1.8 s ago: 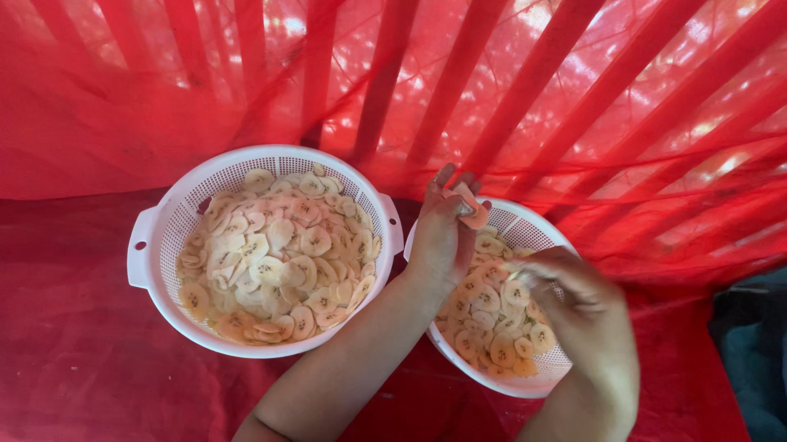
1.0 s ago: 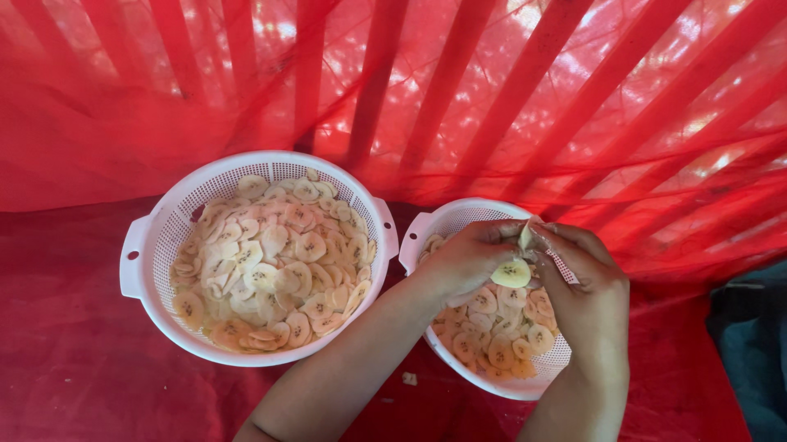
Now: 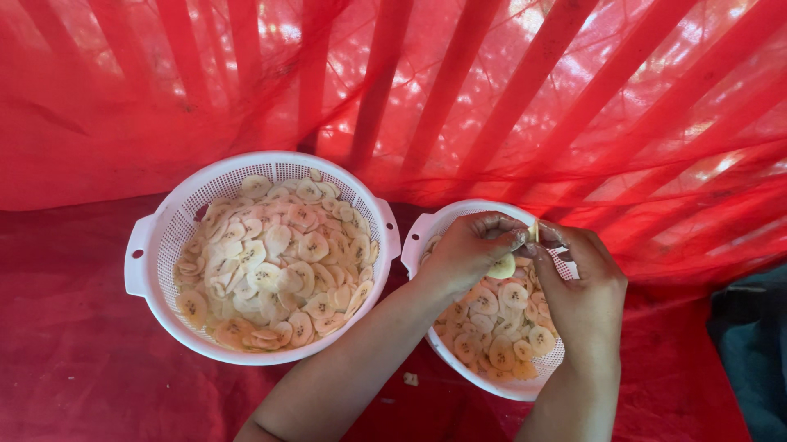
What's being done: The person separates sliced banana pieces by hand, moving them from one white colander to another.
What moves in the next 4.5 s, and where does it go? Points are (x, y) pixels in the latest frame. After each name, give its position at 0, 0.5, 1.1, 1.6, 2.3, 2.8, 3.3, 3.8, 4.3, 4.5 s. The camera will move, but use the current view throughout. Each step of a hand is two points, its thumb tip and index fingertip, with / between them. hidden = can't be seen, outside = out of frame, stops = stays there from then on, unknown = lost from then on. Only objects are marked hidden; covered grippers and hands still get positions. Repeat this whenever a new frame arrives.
small bunch of banana slices: (514, 252) (513, 240) (493, 238) (502, 239) (533, 239) hidden hidden hidden hidden hidden
left hand: (520, 234)/(530, 232) (509, 215)/(518, 220) (472, 200)/(489, 196) (487, 197)/(507, 196) (489, 207)/(492, 196) (337, 197)/(336, 169) (275, 203)/(257, 212) (326, 318)/(347, 286) (332, 304)/(357, 283) (331, 308)/(362, 287)
right hand: (536, 251)/(545, 224) (563, 238)/(565, 212) (536, 250)/(539, 226) (547, 240)/(547, 226) (553, 242)/(555, 232) (554, 232)/(554, 219) (547, 233)/(546, 222) stops

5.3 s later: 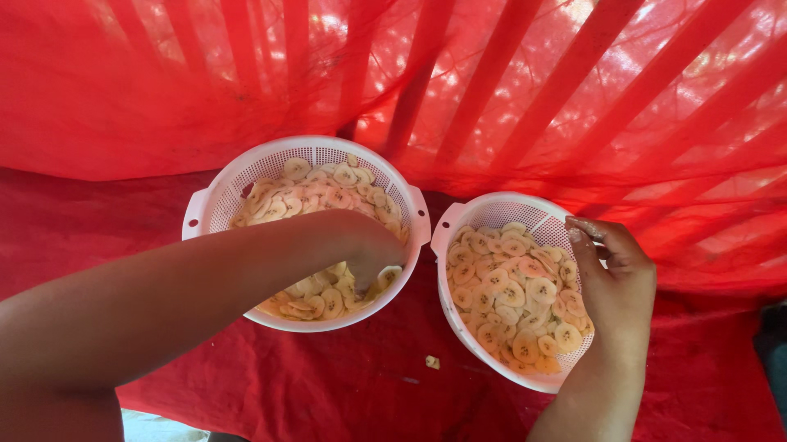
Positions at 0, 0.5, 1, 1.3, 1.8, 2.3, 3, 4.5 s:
large bunch of banana slices: (379, 280) (368, 259) (416, 188) (500, 193) (515, 196) (541, 233) (538, 231) (531, 236)
left hand: (353, 295)/(390, 279) (360, 269)/(388, 251) (425, 170)/(430, 166) (505, 169)/(516, 167) (500, 180)/(509, 175) (525, 209)/(552, 209) (530, 221)/(560, 216) (526, 225)/(544, 214)
right hand: (573, 231)/(575, 220) (576, 232)/(577, 219) (558, 237)/(558, 221) (529, 253)/(542, 214) (605, 232)/(608, 216) (556, 242)/(567, 217) (542, 245)/(553, 213) (537, 257)/(542, 217)

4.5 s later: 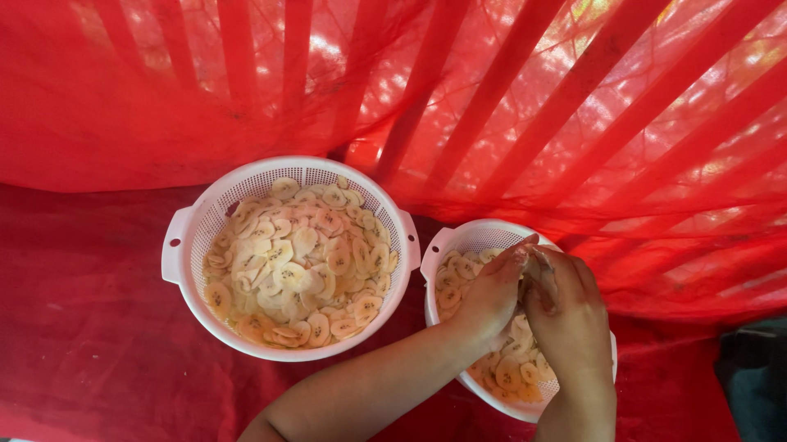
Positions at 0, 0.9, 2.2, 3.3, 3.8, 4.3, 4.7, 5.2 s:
large bunch of banana slices: (526, 264) (540, 276) (525, 253) (528, 254) (540, 292) (538, 277) (520, 244) (525, 253)
banana slice: hidden hidden hidden hidden (541, 269) (615, 268) hidden hidden
left hand: (521, 253)/(536, 240) (534, 249)/(554, 246) (532, 263)/(530, 231) (529, 263)/(530, 223) (538, 304)/(559, 271) (525, 285)/(540, 255) (519, 259)/(521, 221) (520, 266)/(526, 228)
right hand: (535, 286)/(540, 247) (562, 274)/(566, 253) (546, 273)/(559, 244) (614, 268)/(618, 254) (540, 282)/(554, 251) (610, 266)/(621, 261) (535, 292)/(545, 259) (595, 265)/(599, 248)

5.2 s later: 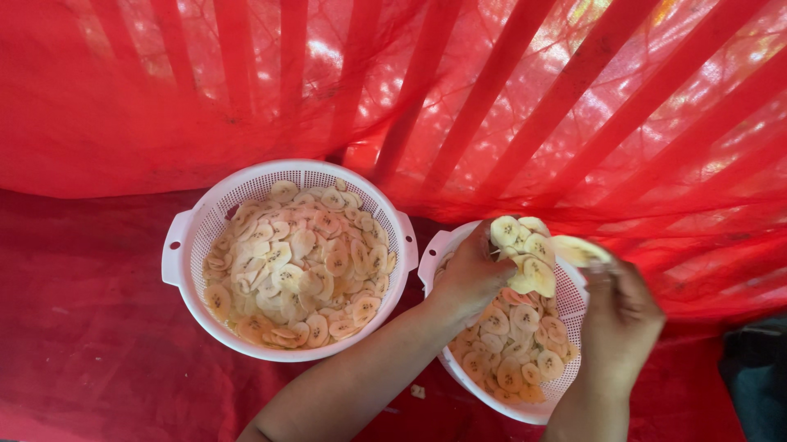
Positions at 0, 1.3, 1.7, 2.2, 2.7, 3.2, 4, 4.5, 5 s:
large bunch of banana slices: (524, 252) (507, 226) (521, 247) (521, 249) (497, 216) (521, 230) (525, 250) (494, 220) (532, 260)
left hand: (518, 265)/(524, 227) (496, 232)/(498, 205) (517, 258)/(523, 225) (517, 261)/(521, 230) (497, 233)/(483, 194) (513, 238)/(505, 200) (520, 249)/(525, 237) (494, 219)/(496, 205) (530, 261)/(537, 249)
right hand: (594, 264)/(597, 247) (536, 279)/(543, 262) (528, 282)/(540, 254) (535, 281)/(546, 273) (550, 276)/(550, 261) (555, 281)/(568, 253) (553, 270)/(563, 255) (564, 272)/(577, 257) (564, 271)/(572, 254)

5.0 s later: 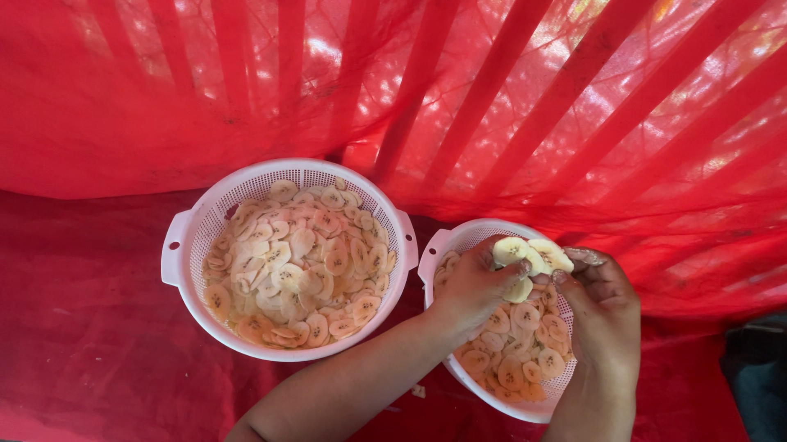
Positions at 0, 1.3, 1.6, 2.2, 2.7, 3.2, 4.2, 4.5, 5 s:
large bunch of banana slices: (529, 260) (527, 287) (526, 285) (521, 284) (526, 272) (518, 270) (510, 257) (517, 256) (500, 254)
left hand: (526, 261)/(534, 248) (525, 259)/(544, 269) (522, 258)/(539, 270) (516, 254)/(532, 265) (522, 278)/(536, 264) (511, 257)/(526, 257) (506, 247)/(522, 246) (508, 247)/(525, 244) (499, 244)/(495, 210)
right hand: (561, 271)/(568, 254) (547, 277)/(552, 254) (540, 281)/(542, 255) (541, 282)/(546, 267) (563, 264)/(563, 247) (591, 262)/(600, 250) (601, 260)/(603, 254) (566, 261)/(562, 246) (571, 265)/(566, 257)

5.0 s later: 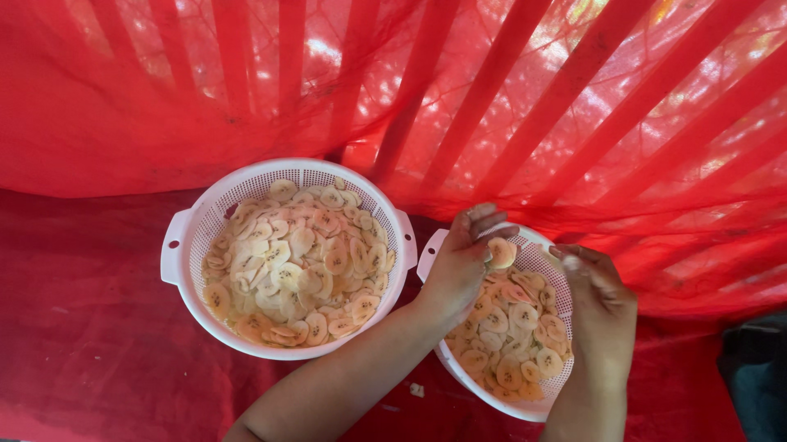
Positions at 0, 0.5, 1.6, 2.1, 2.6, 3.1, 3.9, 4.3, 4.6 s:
large bunch of banana slices: (499, 253) (529, 269) (532, 270) (517, 283) hidden hidden hidden hidden hidden
bunch of banana slices: hidden hidden hidden hidden hidden hidden (354, 319) (345, 325) (348, 277)
left hand: (498, 243)/(494, 209) (515, 265)/(524, 219) (522, 270)/(530, 257) (507, 276)/(523, 259) (363, 244)/(375, 243) (355, 309)/(366, 305) (353, 371)/(368, 308) (346, 362)/(363, 319) (361, 259)/(379, 258)
right hand: (571, 264)/(565, 255) (552, 277)/(548, 264) (554, 276)/(552, 251) (539, 280)/(538, 263) (537, 283)/(535, 266) (541, 283)/(538, 267) (534, 285)/(532, 267) (532, 288)/(529, 268) (529, 288)/(526, 270)

